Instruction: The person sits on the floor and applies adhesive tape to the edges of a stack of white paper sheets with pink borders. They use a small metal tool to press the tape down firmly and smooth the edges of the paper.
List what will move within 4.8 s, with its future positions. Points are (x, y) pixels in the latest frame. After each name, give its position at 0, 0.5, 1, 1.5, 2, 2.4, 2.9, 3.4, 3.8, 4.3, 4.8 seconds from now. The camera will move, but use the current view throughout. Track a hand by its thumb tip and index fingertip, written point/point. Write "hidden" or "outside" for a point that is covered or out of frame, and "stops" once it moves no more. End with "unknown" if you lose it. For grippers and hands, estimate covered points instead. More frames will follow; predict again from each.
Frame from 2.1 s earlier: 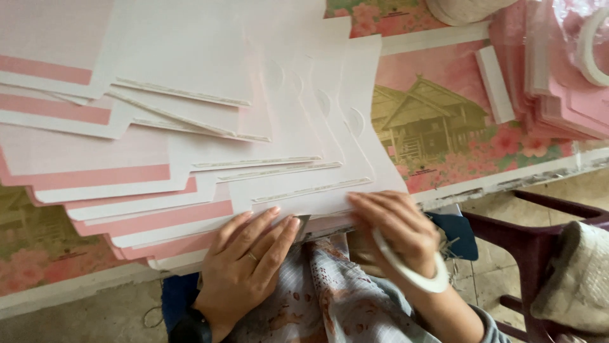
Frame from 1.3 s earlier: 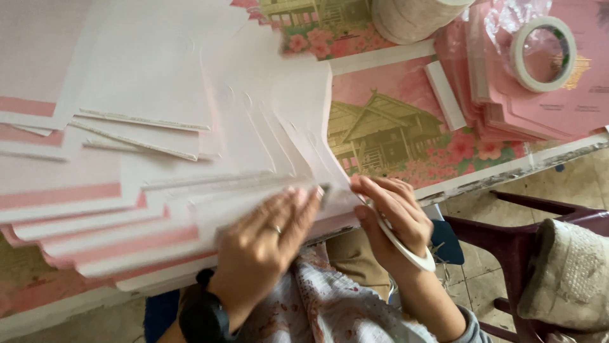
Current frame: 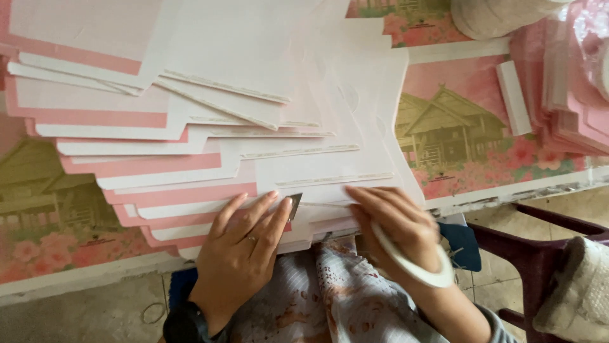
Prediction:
thin white tape roll: (412, 255) (452, 243) (471, 291) (403, 264) (469, 245) (491, 260) (458, 286) (456, 265) (470, 244) (468, 249) (434, 268)
small metal blade: (294, 204) (374, 197) (409, 196) (318, 224) (351, 218) (441, 205) (388, 200) (320, 222) (388, 211) (386, 183) (321, 213)
fanned pile of white sheets with pink borders: (205, 100) (205, 100) (205, 100) (205, 100) (205, 100) (205, 100) (215, 110) (232, 109) (232, 109) (228, 108) (223, 108)
left hand: (280, 230)/(289, 204) (354, 225)/(373, 199) (397, 218)/(408, 194) (302, 248)/(319, 226) (340, 243)/(350, 220) (401, 220)/(438, 211) (370, 223)/(386, 198) (305, 242)/(319, 221) (364, 236)/(384, 213) (358, 202)/(382, 182) (310, 233)/(316, 212)
right hand: (355, 209)/(348, 190) (408, 190)/(405, 186) (418, 244)/(418, 234) (349, 216)/(341, 199) (426, 198)/(425, 194) (445, 205)/(450, 198) (404, 231)/(398, 217) (404, 216)/(408, 205) (425, 199)/(425, 195) (420, 209)/(420, 187) (377, 221)/(368, 206)

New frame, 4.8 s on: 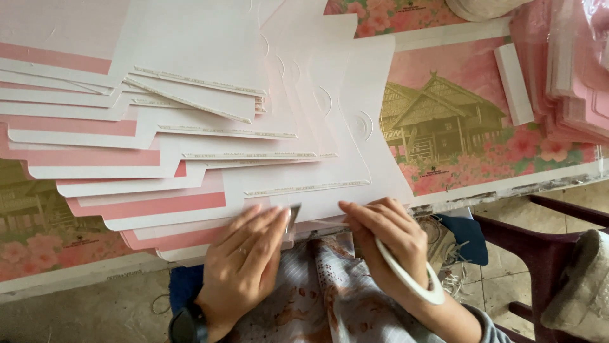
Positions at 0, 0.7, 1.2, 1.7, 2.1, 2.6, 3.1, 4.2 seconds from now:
thin white tape roll: (409, 271) (457, 245) (451, 249) (418, 278) (438, 259) (472, 260) (440, 286) (457, 242)
small metal blade: (293, 213) (348, 219) (345, 174) (305, 198) (301, 225) (445, 211) (389, 191) (429, 198)
left hand: (283, 234)/(286, 213) (341, 236)/(349, 218) (311, 200)/(339, 175) (291, 227)/(292, 201) (282, 247)/(298, 222) (405, 236)/(436, 214) (379, 219)/(389, 187) (396, 223)/(420, 202)
right hand: (351, 221)/(342, 206) (414, 197)/(410, 191) (409, 209)/(407, 184) (363, 223)/(352, 205) (393, 206)/(389, 196) (429, 199)/(425, 193) (393, 227)/(388, 219) (417, 194)/(410, 190)

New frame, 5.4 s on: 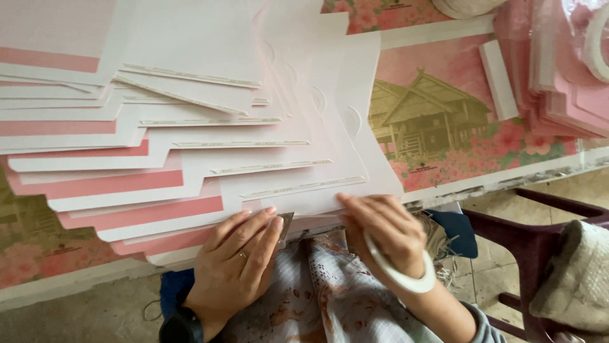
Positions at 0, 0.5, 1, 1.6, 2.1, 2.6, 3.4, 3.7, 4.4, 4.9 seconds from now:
thin white tape roll: (400, 261) (445, 236) (440, 244) (381, 261) (449, 238) (445, 246) (384, 260) (438, 237) (444, 236) (407, 264)
small metal blade: (285, 223) (395, 196) (352, 182) (286, 222) (338, 214) (384, 183) (295, 221) (311, 223) (352, 175) (292, 204)
left hand: (275, 240)/(281, 222) (370, 228)/(389, 201) (335, 208)/(350, 181) (272, 247)/(283, 227) (322, 237)/(332, 216) (341, 198)/(381, 182) (271, 242)/(290, 220) (298, 234)/(306, 223) (333, 200)/(350, 175) (280, 230)/(282, 206)
right hand: (345, 216)/(342, 198) (404, 191)/(405, 185) (396, 197)/(394, 185) (332, 212)/(315, 199) (408, 188)/(406, 184) (400, 200)/(400, 180) (331, 216)/(319, 199) (400, 189)/(398, 185) (404, 190)/(400, 176) (352, 214)/(340, 199)

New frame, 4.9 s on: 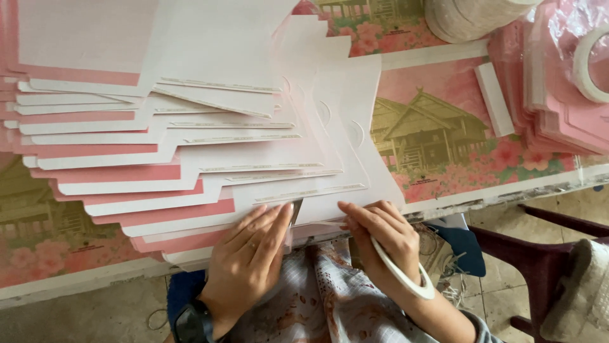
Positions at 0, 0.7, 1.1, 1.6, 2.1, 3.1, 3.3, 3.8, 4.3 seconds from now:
thin white tape roll: (402, 267) (452, 240) (461, 246) (435, 290) (421, 260) (442, 256) (434, 283) (428, 257) (466, 252)
small metal blade: (296, 209) (351, 211) (380, 190) (369, 192) (289, 222) (365, 184) (368, 198) (299, 220) (435, 209)
fanned pile of white sheets with pink borders: (205, 114) (205, 114) (201, 104) (193, 105) (196, 103) (207, 109) (204, 108) (210, 106) (210, 106)
left hand: (284, 233)/(286, 209) (331, 237)/(347, 214) (332, 205)/(377, 187) (354, 216)/(369, 188) (281, 242)/(287, 222) (360, 218)/(364, 184) (355, 225)/(366, 197) (292, 239)/(297, 218) (395, 226)/(429, 212)
right hand: (352, 218)/(341, 205) (410, 196)/(404, 188) (417, 198)/(412, 187) (378, 242)/(365, 228) (369, 215)/(367, 198) (400, 207)/(398, 194) (386, 232)/(375, 224) (384, 212)/(377, 200) (437, 199)/(449, 198)

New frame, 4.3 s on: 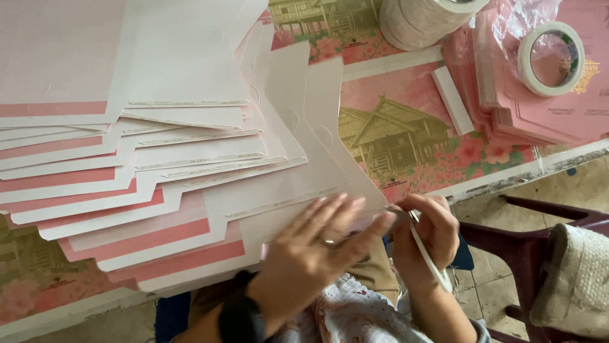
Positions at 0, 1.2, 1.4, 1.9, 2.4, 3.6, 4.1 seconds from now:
thin white tape roll: (430, 253) (416, 243) (418, 241) (398, 249) (373, 267) (419, 245) (410, 250)
small metal blade: (394, 215) (286, 233) (369, 208) (321, 196) (259, 220) (272, 240) (318, 203)
left hand: (361, 234)/(385, 219) (276, 253)/(280, 235) (346, 242)/(365, 211) (334, 234)/(317, 194) (258, 247)/(248, 222) (270, 255)/(269, 239) (289, 219)/(309, 202)
right hand: (402, 204)/(410, 203) (372, 202)/(370, 194) (379, 204)/(368, 198) (357, 214)/(350, 191) (321, 236)/(315, 217) (374, 205)/(374, 200) (373, 208)/(365, 198)

